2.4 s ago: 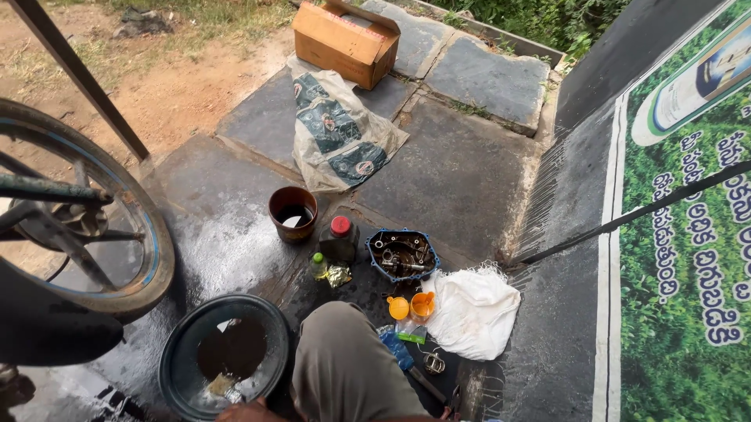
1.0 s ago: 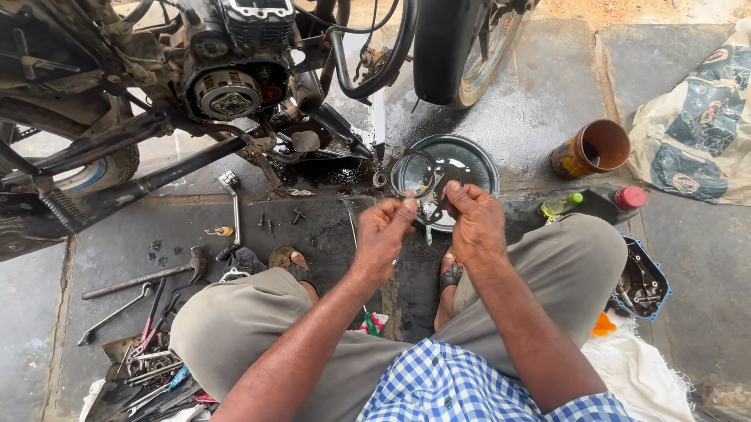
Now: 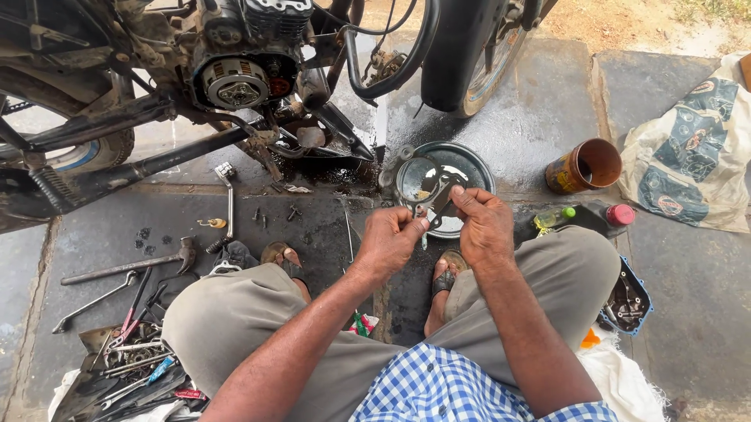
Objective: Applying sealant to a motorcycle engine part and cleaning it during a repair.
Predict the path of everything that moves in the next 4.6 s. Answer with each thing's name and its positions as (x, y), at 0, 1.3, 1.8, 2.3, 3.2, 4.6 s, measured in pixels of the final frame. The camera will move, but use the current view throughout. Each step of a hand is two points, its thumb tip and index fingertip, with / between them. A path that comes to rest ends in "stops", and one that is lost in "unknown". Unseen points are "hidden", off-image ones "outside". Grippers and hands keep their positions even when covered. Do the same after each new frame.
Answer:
dark metal cylinder head gasket: (427, 188) (436, 202) (436, 153) (422, 163) (680, 65) (438, 159)
left hand: (424, 221)/(419, 238) (450, 211)/(454, 212) (438, 191)/(435, 204) (407, 195)/(410, 206) (645, 144)/(611, 146) (431, 185)/(431, 190)
right hand: (456, 190)/(456, 195) (491, 195)/(489, 201) (463, 177)/(457, 178) (420, 184)/(423, 188) (703, 86)/(660, 91) (480, 157)/(473, 156)

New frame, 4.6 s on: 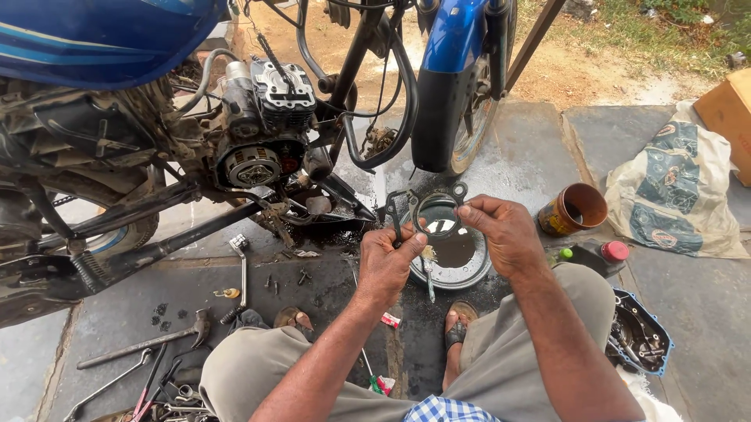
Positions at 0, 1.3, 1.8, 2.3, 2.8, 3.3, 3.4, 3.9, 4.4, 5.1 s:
dark metal cylinder head gasket: (427, 216) (416, 224) (414, 212) (425, 203) (435, 196) (379, 202) (386, 186) (366, 145) (369, 115) (339, 128)
left hand: (423, 239)/(424, 242) (421, 252)/(418, 254) (398, 224)/(398, 230) (419, 217)/(429, 229) (400, 203)/(411, 204) (364, 212)/(361, 213) (369, 189)/(367, 192) (352, 139)/(358, 137) (339, 137)/(341, 138) (312, 132)/(319, 141)
right hand: (463, 211)/(457, 210) (426, 232)/(436, 224) (416, 207)/(424, 213) unknown

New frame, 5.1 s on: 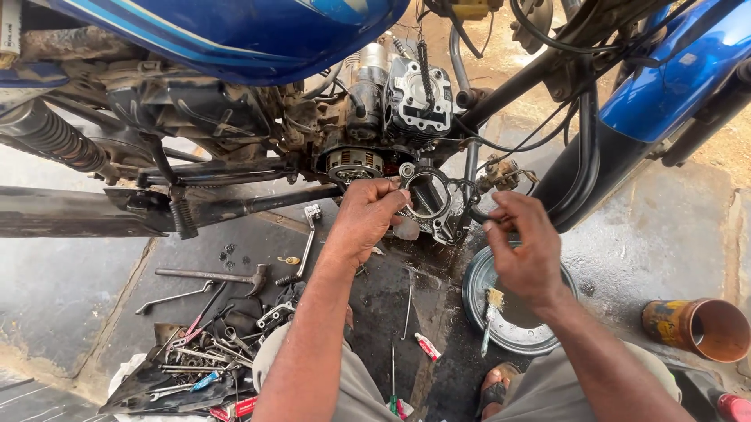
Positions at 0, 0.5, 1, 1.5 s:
dark metal cylinder head gasket: (439, 197) (489, 176) (466, 187) (404, 169)
left hand: (406, 193)/(410, 203) (405, 166)/(406, 190) (442, 203)/(446, 203) (385, 181)/(389, 185)
right hand: (488, 222)/(496, 196) (498, 213)/(496, 205) (479, 228)/(473, 224) (459, 136)/(458, 123)

